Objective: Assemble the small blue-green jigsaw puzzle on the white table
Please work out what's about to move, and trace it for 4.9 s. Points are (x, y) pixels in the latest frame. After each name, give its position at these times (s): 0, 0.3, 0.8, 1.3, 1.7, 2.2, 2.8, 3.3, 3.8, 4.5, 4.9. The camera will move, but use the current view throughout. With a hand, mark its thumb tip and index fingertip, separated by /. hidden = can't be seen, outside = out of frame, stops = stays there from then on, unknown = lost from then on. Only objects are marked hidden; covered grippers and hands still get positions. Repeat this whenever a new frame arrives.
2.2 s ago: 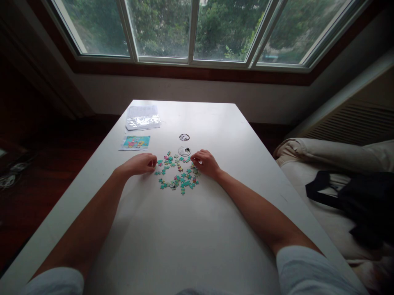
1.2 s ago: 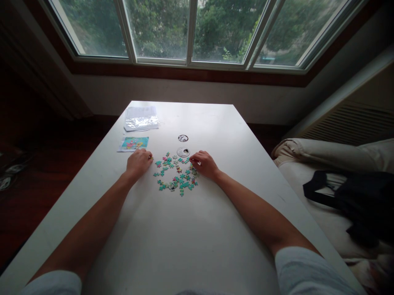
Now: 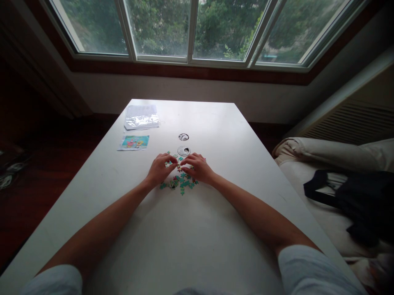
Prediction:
left hand: (176, 163)/(176, 163) (178, 165)/(178, 165) (179, 172)/(182, 172) (179, 172)/(183, 174) (179, 172)/(183, 174) (179, 173)/(183, 175) (179, 172)/(182, 175) (179, 173)/(182, 174) (179, 172)/(183, 171) (175, 167)/(178, 165) (159, 167)/(159, 169)

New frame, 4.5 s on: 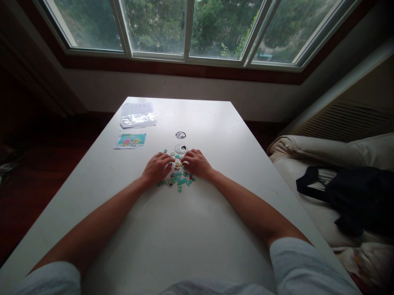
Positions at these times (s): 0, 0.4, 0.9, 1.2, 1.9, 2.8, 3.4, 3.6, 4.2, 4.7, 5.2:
small teal and yellow puzzle piece: hidden (154, 172) (157, 171) (162, 170) (166, 170) (170, 170) (170, 171) (170, 170) (176, 164) stops
left hand: (172, 165)/(176, 163) (156, 165)/(156, 167) (155, 174)/(156, 174) (156, 179)/(158, 178) (164, 173)/(161, 176) (167, 174)/(171, 172) (167, 174)/(171, 173) (167, 174)/(171, 173) (175, 170)/(177, 167) (176, 167)/(177, 162) (172, 165)/(174, 162)

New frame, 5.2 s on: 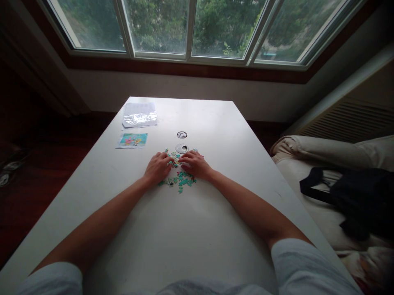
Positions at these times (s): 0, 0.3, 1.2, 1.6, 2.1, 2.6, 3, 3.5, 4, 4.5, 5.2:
left hand: (173, 165)/(175, 162) (174, 165)/(175, 163) (174, 167)/(176, 165) (175, 167)/(175, 166) (175, 167)/(175, 166) (175, 167)/(175, 166) (175, 167)/(175, 166) (173, 168)/(176, 167) (179, 175)/(182, 175) (175, 169)/(179, 168) (175, 168)/(179, 167)
right hand: (182, 166)/(178, 163) (180, 169)/(176, 168) (181, 167)/(181, 168) (180, 168)/(178, 169) (181, 168)/(179, 166) (180, 168)/(178, 165) (180, 167)/(179, 166) (188, 158)/(186, 159) (192, 178)/(190, 173) (192, 172)/(193, 169) (191, 170)/(188, 167)

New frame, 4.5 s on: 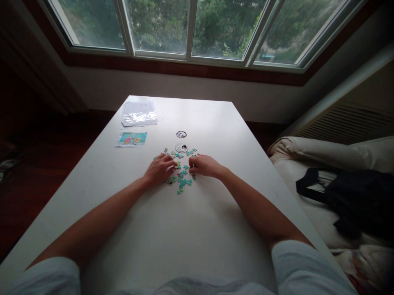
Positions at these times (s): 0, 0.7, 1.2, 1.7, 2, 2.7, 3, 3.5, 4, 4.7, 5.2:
small turquoise puzzle piece: (190, 169) (188, 166) (187, 164) (183, 163) (182, 163) stops
right hand: (191, 172)/(192, 168) (190, 169)/(187, 166) (187, 166)/(187, 166) (184, 164)/(185, 164) (182, 163)/(184, 163) (182, 163)/(185, 164) (184, 163)/(184, 164) (182, 165)/(184, 165) (183, 167)/(182, 164) stops

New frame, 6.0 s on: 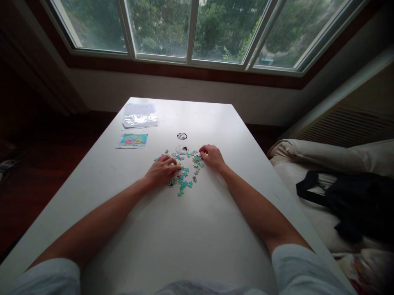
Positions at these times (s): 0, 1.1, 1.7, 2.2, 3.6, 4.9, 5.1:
small pink and teal puzzle piece: hidden hidden hidden (167, 156) (166, 157) (172, 161) (175, 163)
left hand: (176, 171)/(181, 169) (176, 171)/(181, 168) (176, 171)/(182, 168) (174, 167)/(178, 165) (162, 162)/(166, 160) (171, 164)/(173, 164) (174, 165)/(175, 165)
right hand: (202, 153)/(200, 153) (195, 161)/(193, 159) (197, 162)/(193, 159) (195, 164)/(197, 163) (189, 164)/(188, 162) (183, 170)/(181, 165) (182, 171)/(181, 166)

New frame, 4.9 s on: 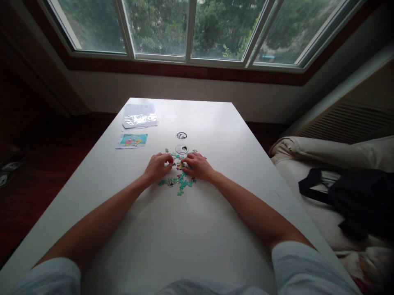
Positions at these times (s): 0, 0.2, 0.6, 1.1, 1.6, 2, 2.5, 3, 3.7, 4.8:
left hand: (171, 164)/(173, 164) (173, 165)/(175, 164) (173, 164)/(175, 165) (176, 166)/(175, 166) (175, 168)/(175, 166) (174, 166)/(174, 165) (174, 165)/(175, 166) (174, 175)/(174, 169) (168, 185)/(174, 180) (170, 170)/(172, 157)
right hand: (183, 170)/(181, 164) (182, 171)/(181, 166) (182, 171)/(180, 166) (182, 172)/(180, 166) (182, 172)/(180, 166) (182, 171)/(180, 166) (181, 171)/(180, 166) (180, 172)/(181, 173) (185, 189)/(180, 180) (188, 204)/(179, 185)

